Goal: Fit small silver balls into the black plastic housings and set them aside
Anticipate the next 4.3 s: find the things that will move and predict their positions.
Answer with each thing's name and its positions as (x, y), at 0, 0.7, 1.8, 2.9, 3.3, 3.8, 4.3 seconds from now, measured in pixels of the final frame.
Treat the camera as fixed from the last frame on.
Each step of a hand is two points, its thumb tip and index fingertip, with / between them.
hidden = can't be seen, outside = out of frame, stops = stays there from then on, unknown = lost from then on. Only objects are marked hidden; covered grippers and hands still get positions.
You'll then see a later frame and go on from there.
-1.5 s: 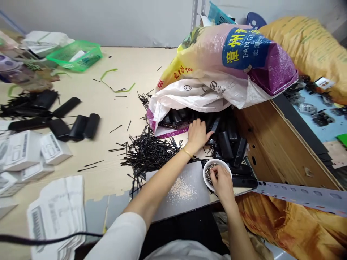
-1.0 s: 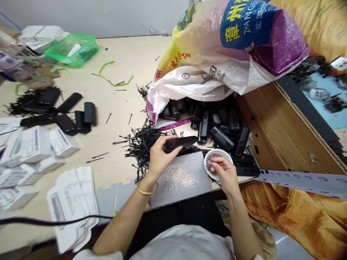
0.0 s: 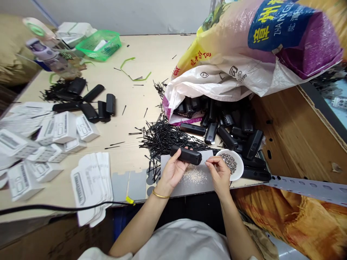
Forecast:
black plastic housing: (186, 155) (183, 155) (184, 165) (207, 170) (172, 155) (106, 139) (115, 138)
left hand: (180, 150)/(182, 147) (180, 151)/(183, 148) (182, 151)/(180, 150) (190, 166)/(183, 157) (166, 142)/(168, 142) (103, 135)/(100, 135) (111, 135)/(107, 133)
right hand: (207, 162)/(207, 162) (204, 160)/(203, 163) (205, 165)/(202, 168) (212, 176)/(208, 175) (214, 171)/(212, 169) (217, 175)/(214, 173) (222, 153)/(220, 150)

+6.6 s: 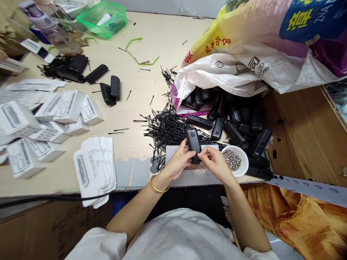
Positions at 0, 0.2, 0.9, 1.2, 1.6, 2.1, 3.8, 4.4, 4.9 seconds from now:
black plastic housing: (194, 144) (194, 143) (157, 120) (138, 87) stops
black plastic housing: (217, 129) (217, 129) (217, 129) (217, 129) (218, 127) (194, 148) (140, 111) (130, 99) (130, 99)
black plastic housing: (200, 123) (200, 123) (200, 123) (200, 123) (200, 123) (200, 123) (200, 123) (200, 123) (197, 147)
left hand: (199, 151)/(193, 139) (201, 157)/(193, 138) (165, 124)/(158, 118) (183, 116)/(178, 114) (213, 133)/(210, 126) (187, 138)/(187, 138) (144, 109)/(135, 106) (192, 125)/(198, 120) (184, 136)/(189, 137)
right hand: (198, 154)/(201, 159) (198, 154)/(201, 160) (233, 156)/(234, 158) (230, 159)/(230, 160) (234, 158)/(229, 157) (212, 156)/(210, 155) (226, 155)/(225, 157) (231, 157)/(229, 157) (215, 155)/(213, 153)

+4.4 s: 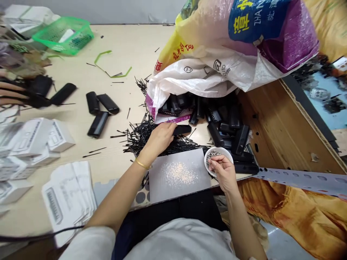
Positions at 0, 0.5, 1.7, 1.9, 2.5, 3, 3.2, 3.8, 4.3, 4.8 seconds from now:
black plastic housing: (179, 130) (176, 156) (110, 120) (94, 135) stops
black plastic housing: (215, 134) (215, 134) (215, 134) (215, 134) (183, 144) (175, 156) (173, 157) (120, 123) (112, 118) (112, 118)
black plastic housing: hidden hidden hidden hidden hidden hidden hidden hidden (165, 104) (175, 145)
left hand: (170, 134)/(177, 127) (163, 147)/(168, 147) (127, 116)/(113, 107) (206, 119)/(194, 112) (184, 142)/(179, 132) (171, 148)/(170, 147) (170, 147)/(168, 146) (137, 124)/(122, 117) (178, 107)/(174, 96) (174, 141)/(175, 137)
right hand: (211, 161)/(211, 160) (195, 162)/(194, 160) (214, 157)/(213, 160) (214, 157)/(213, 160) (203, 160)/(203, 161) (196, 163)/(193, 163) (193, 164)/(191, 165) (214, 158)/(214, 160) (216, 159)/(214, 161) (199, 161)/(198, 160)

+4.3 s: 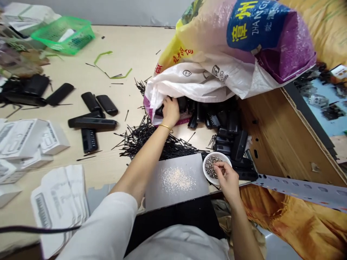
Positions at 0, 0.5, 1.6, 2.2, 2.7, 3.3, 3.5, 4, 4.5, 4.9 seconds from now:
black plastic housing: (164, 108) (174, 152) (136, 131) (106, 133) stops
black plastic housing: hidden (175, 122) (175, 122) (182, 124) (186, 161) (175, 162) (153, 178) (86, 153) stops
black plastic housing: hidden hidden hidden hidden hidden hidden hidden hidden (187, 127) (176, 164)
left hand: (177, 111)/(174, 99) (173, 147)/(174, 142) (147, 136)/(135, 127) (183, 131)/(185, 119) (183, 155)/(186, 152) (172, 158)/(174, 155) (175, 174)/(171, 166) (162, 118)/(154, 109) (188, 137)/(185, 127) (178, 158)/(176, 154)
right hand: (215, 166)/(213, 167) (197, 167)/(197, 167) (214, 165)/(213, 165) (216, 166)/(215, 167) (205, 171)/(203, 173) (194, 172)/(192, 174) (198, 177)/(197, 175) (214, 162)/(213, 166) (212, 166)/(210, 168) (198, 170)/(200, 170)

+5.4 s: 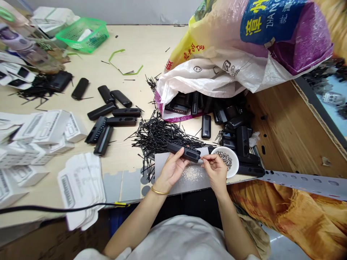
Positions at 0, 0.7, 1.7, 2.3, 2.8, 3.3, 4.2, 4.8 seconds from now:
black plastic housing: (183, 152) (183, 153) hidden (118, 115) (100, 118) stops
black plastic housing: (206, 126) (206, 126) (206, 126) (206, 126) (204, 128) (188, 152) (183, 154) (169, 138)
right hand: (203, 159)/(203, 158) (205, 160)/(202, 162) (216, 163)/(216, 159) (219, 157)/(218, 159) (222, 158)/(220, 159) (211, 160)/(210, 161) (203, 165)/(199, 163) (219, 156)/(218, 155)

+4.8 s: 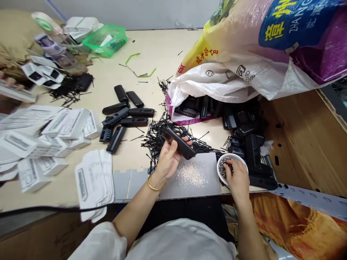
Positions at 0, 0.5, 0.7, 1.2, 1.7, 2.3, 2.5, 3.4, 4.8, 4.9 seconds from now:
black plastic housing: (179, 143) (126, 111) (126, 111) (126, 111) (126, 111) (126, 111) (126, 111) (126, 111) (126, 111) hidden
black plastic housing: hidden hidden (201, 101) (197, 152) (196, 158) (199, 161) (174, 185) (130, 136) stops
black plastic housing: hidden hidden (190, 111) (190, 111) (190, 111) (190, 111) (190, 111) (196, 113) (143, 115) (134, 104)
left hand: (181, 139)/(180, 136) (200, 112)/(194, 107) (209, 114)/(205, 100) (192, 146)/(193, 146) (189, 152)/(194, 151) (194, 153)/(194, 152) (196, 176)/(195, 162) (193, 121)/(196, 111) (150, 121)/(140, 114) (153, 106)/(143, 100)
right hand: (227, 164)/(226, 162) (228, 164)/(226, 167) (229, 167)/(228, 169) (215, 168)/(213, 166) (214, 167)/(212, 168) (215, 169)/(213, 171) (220, 170)/(219, 170) (227, 169)/(226, 167) (228, 165)/(227, 164) (227, 163)/(226, 167)

